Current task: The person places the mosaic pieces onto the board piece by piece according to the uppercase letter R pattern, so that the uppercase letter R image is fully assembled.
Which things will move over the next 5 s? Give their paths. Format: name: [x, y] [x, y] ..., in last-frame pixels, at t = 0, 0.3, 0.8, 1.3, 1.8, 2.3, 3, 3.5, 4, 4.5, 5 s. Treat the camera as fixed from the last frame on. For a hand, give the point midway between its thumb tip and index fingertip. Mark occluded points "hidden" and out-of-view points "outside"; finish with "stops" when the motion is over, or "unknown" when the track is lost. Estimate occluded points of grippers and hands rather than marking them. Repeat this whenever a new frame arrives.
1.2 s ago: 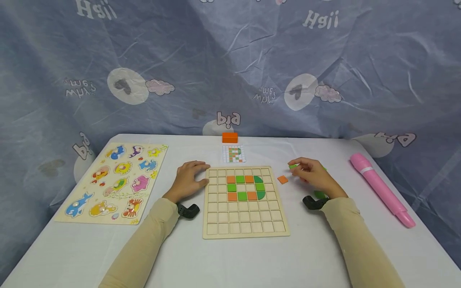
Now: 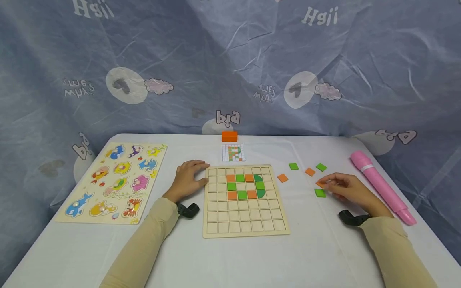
green square tile: [320, 193] [320, 193] [320, 193] [320, 192] [320, 194] [320, 194] [319, 195] [319, 194] [318, 198] [318, 193] [296, 194]
right hand: [328, 185] [331, 188] [332, 194] [332, 194] [332, 196] [332, 196] [331, 197] [331, 196] [329, 199] [327, 196] [306, 195]

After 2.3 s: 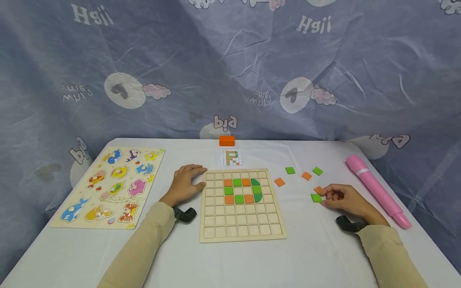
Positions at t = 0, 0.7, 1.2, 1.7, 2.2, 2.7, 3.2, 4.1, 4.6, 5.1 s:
green square tile: [316, 198] [316, 198] [316, 197] [314, 201] [314, 197] [292, 197] [269, 200] [240, 205] [233, 209] [230, 208]
right hand: [328, 200] [328, 200] [327, 199] [326, 202] [323, 199] [302, 199] [277, 202] [248, 207] [242, 210] [239, 211]

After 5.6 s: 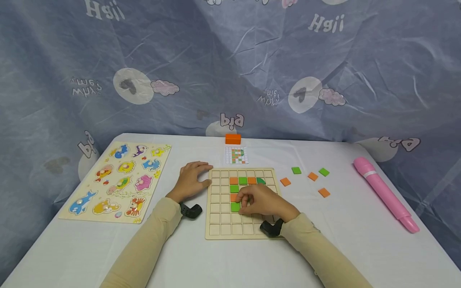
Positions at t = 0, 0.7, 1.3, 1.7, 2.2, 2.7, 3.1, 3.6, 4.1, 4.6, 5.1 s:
orange square tile: [285, 182] [285, 182] [285, 182] [285, 182] [285, 182] [285, 180] [277, 181] [261, 191] [252, 199] [248, 206] [246, 207]
right hand: [244, 209] [281, 178] [300, 174] [297, 177] [294, 180] [294, 182] [286, 183] [270, 192] [261, 201] [258, 207] [256, 208]

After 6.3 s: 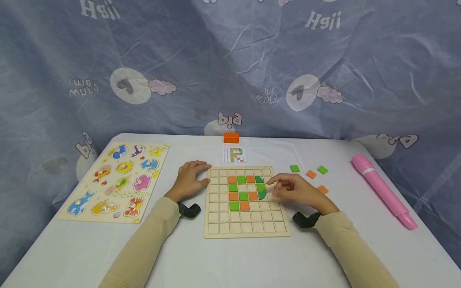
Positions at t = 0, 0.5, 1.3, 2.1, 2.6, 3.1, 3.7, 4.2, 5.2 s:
orange square tile: [323, 190] [323, 190] [323, 190] [322, 190] [319, 190] [297, 193] [266, 205] [250, 213] [235, 217]
right hand: [276, 190] [313, 186] [330, 186] [331, 190] [328, 192] [306, 194] [276, 207] [259, 215] [245, 218]

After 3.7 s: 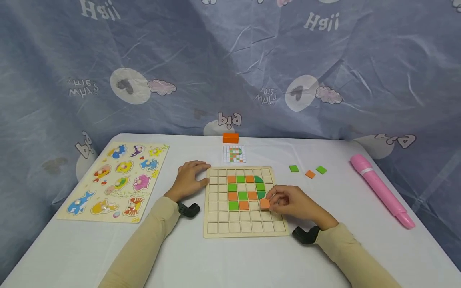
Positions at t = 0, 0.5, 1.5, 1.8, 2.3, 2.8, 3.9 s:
orange square tile: [265, 204] [249, 212] [235, 216] stops
right hand: [275, 206] [258, 215] [244, 218] [243, 218] [243, 217] [251, 205] [302, 170]

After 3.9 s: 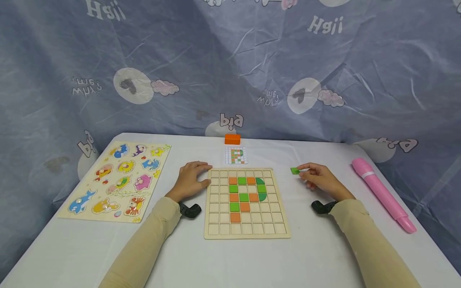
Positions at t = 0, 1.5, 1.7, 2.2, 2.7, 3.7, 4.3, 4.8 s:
green square tile: [295, 170] [294, 172] [292, 173] [279, 182] [263, 198] [243, 226] [237, 228] [236, 228]
right hand: [303, 173] [302, 174] [300, 176] [288, 184] [274, 199] [253, 227] [246, 231] [245, 231]

